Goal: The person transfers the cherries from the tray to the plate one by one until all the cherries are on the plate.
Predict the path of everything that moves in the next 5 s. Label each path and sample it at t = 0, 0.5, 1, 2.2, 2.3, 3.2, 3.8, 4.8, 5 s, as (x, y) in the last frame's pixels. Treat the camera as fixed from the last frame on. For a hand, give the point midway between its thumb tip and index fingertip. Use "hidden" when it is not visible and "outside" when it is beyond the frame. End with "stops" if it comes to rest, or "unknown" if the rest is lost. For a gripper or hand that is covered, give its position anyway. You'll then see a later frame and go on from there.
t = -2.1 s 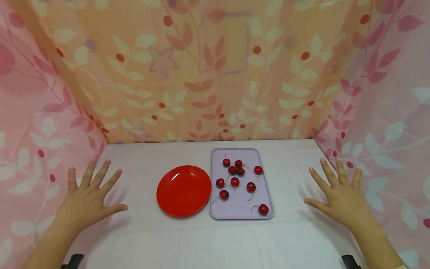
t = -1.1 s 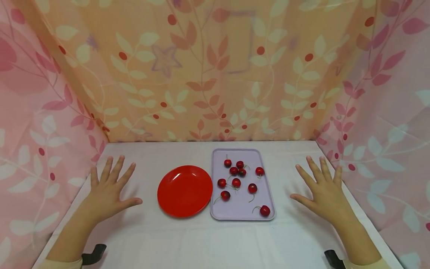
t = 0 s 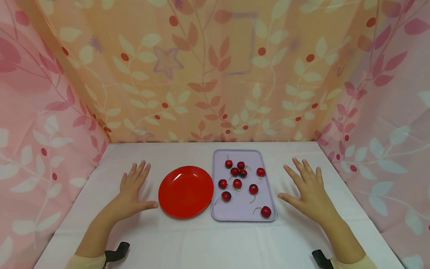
left hand: (152, 186) (156, 187) (157, 189) (162, 197) stops
right hand: (282, 183) (271, 181) (256, 177) (238, 184) (238, 185) (238, 192) (238, 193) (233, 192) (234, 191)

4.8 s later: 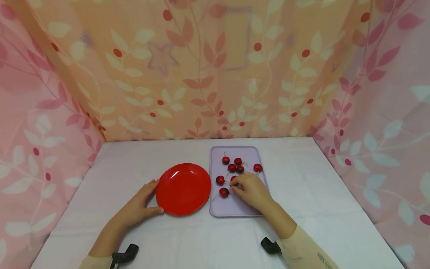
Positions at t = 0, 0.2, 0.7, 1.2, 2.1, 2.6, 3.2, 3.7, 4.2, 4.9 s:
red cherry with stem: (234, 179) (234, 179) (235, 182) (233, 182) (237, 167) (214, 167) (192, 170) (183, 170) (178, 172) (177, 181)
right hand: (230, 189) (231, 187) (235, 182) (237, 176) (238, 160) (215, 161) (190, 163) (180, 165) (174, 164) (185, 165)

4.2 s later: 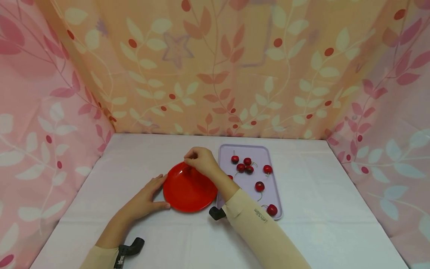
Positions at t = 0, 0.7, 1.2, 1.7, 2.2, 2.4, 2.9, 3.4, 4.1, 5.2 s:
red cherry with stem: (187, 169) (185, 178) stops
right hand: (183, 160) (195, 163) (213, 172) (232, 180) (236, 181) (237, 182) (237, 183) (238, 186) (238, 186) (235, 180)

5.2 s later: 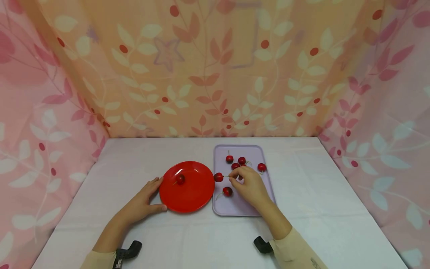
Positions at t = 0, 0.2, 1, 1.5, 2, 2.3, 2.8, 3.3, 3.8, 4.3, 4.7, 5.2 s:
red cherry with stem: (218, 177) (215, 177) (203, 165) (191, 168) (189, 170) (185, 175) (189, 173) stops
right hand: (230, 179) (227, 178) (213, 164) (201, 163) (196, 164) (192, 166) (190, 166) (196, 164) (210, 171) (233, 175) (247, 176) (260, 172)

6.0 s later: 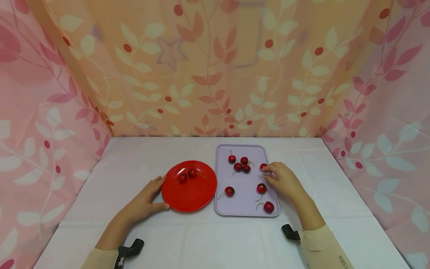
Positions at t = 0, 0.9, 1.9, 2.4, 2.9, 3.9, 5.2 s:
red cherry with stem: (263, 167) (265, 167) (265, 167) (266, 164) (264, 161) (252, 164) (197, 176)
right hand: (263, 175) (267, 174) (276, 169) (278, 164) (277, 162) (263, 163) (204, 173)

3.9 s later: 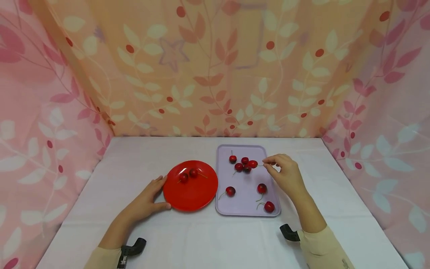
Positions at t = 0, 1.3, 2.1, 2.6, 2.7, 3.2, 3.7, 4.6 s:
red cherry with stem: (253, 164) (199, 176) (192, 180) (195, 183) stops
right hand: (264, 164) (205, 173) (197, 176) (200, 174) (202, 174) (215, 173) (230, 177) (254, 198)

